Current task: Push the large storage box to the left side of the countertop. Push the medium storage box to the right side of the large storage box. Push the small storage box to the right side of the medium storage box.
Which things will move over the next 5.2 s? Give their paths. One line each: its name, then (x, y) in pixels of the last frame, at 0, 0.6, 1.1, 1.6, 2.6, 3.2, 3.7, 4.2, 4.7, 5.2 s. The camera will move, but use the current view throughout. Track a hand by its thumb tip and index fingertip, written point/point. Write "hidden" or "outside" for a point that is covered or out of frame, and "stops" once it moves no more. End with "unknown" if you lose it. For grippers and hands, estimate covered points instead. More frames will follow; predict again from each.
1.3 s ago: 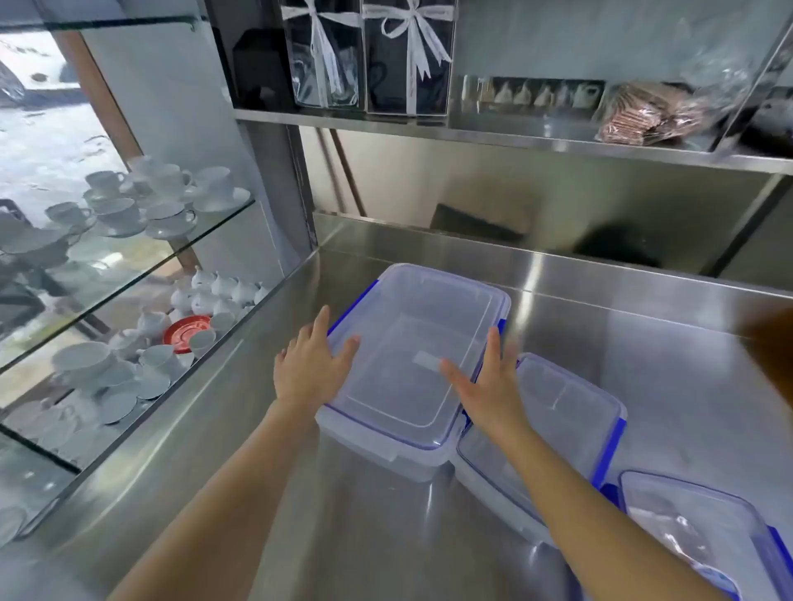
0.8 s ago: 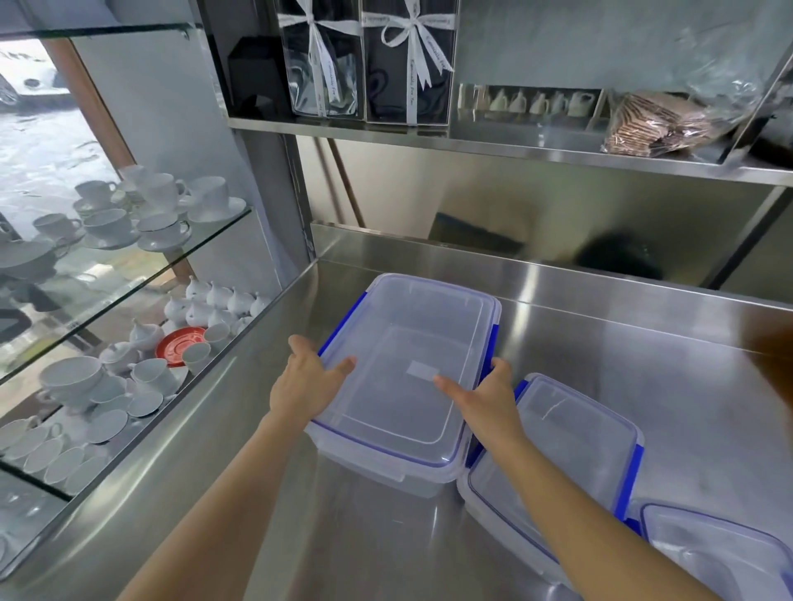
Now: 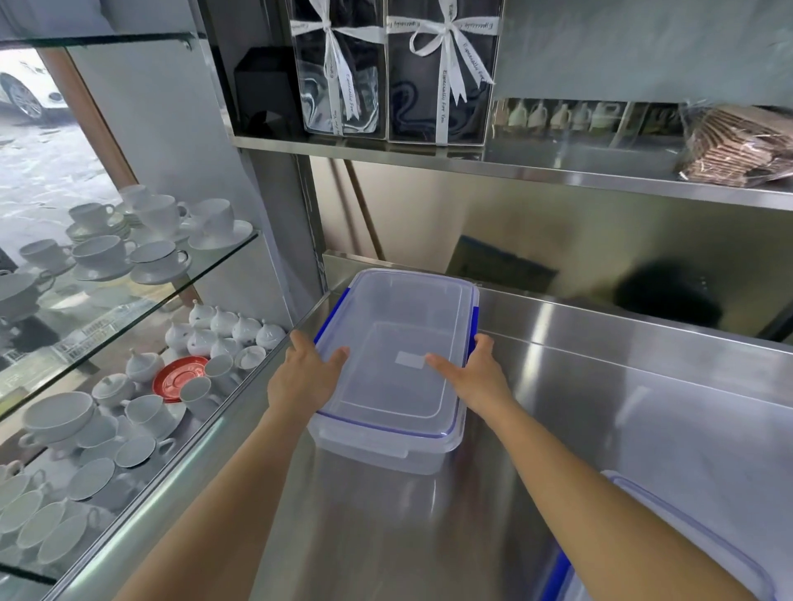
large clear storage box with blue clips: (396, 362) (383, 353) (375, 349) stops
plain medium clear storage box with blue clips: (663, 551) (663, 551) (612, 596) (615, 555) (562, 374) stops
small clear storage box with blue label: outside outside outside outside outside outside outside outside outside (736, 440)
left hand: (344, 344)/(310, 347) (444, 350)/(417, 318) (609, 562)/(547, 486) (577, 519)/(552, 546) (585, 412)/(537, 366) (672, 525)/(625, 457) outside outside outside/(738, 534) (746, 497)/(671, 408)
right hand: (425, 352)/(463, 336) (521, 384)/(566, 356) (686, 565)/(751, 550) (660, 550)/(687, 517) (580, 422)/(600, 409) (692, 499)/(719, 465) outside outside outside (776, 524)/(781, 460)

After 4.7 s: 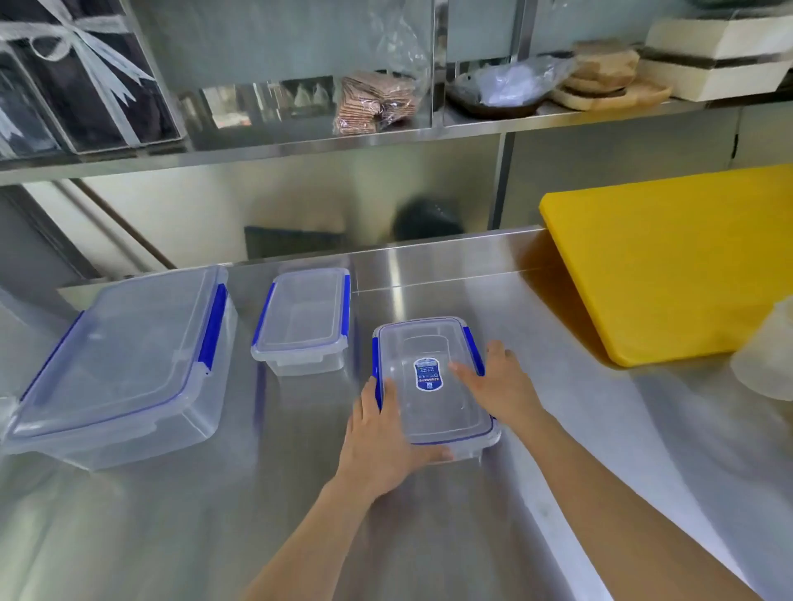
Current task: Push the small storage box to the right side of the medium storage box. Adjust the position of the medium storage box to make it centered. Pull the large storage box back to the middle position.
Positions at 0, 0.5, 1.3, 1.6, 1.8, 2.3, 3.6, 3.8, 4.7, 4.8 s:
large clear storage box with blue clips: (124, 362) (124, 362) (124, 362) (124, 362) (124, 362) (124, 362) (124, 362) (124, 362) (165, 359) (173, 358)
plain medium clear storage box with blue clips: (304, 317) (304, 317) (304, 317) (304, 317) (304, 317) (304, 317) (380, 302) (378, 302) (364, 307) (364, 307)
small clear storage box with blue label: (431, 384) (409, 312) (421, 300) (480, 294) (511, 291) (522, 286) stops
left hand: (460, 451)/(397, 367) (416, 343)/(371, 305) (408, 319)/(382, 309) (475, 314)/(453, 303) (509, 310)/(479, 297) (386, 284)/(372, 277) (375, 310)/(342, 307) (372, 308)/(335, 304) (85, 363)/(59, 387) (94, 360)/(70, 386)
right hand: (448, 360)/(480, 357) (436, 351)/(438, 310) (437, 323)/(445, 298) (496, 310)/(507, 292) (532, 300)/(547, 295) (472, 294)/(488, 280) (388, 333)/(410, 298) (388, 329)/(412, 293) (162, 415)/(196, 347) (169, 414)/(204, 345)

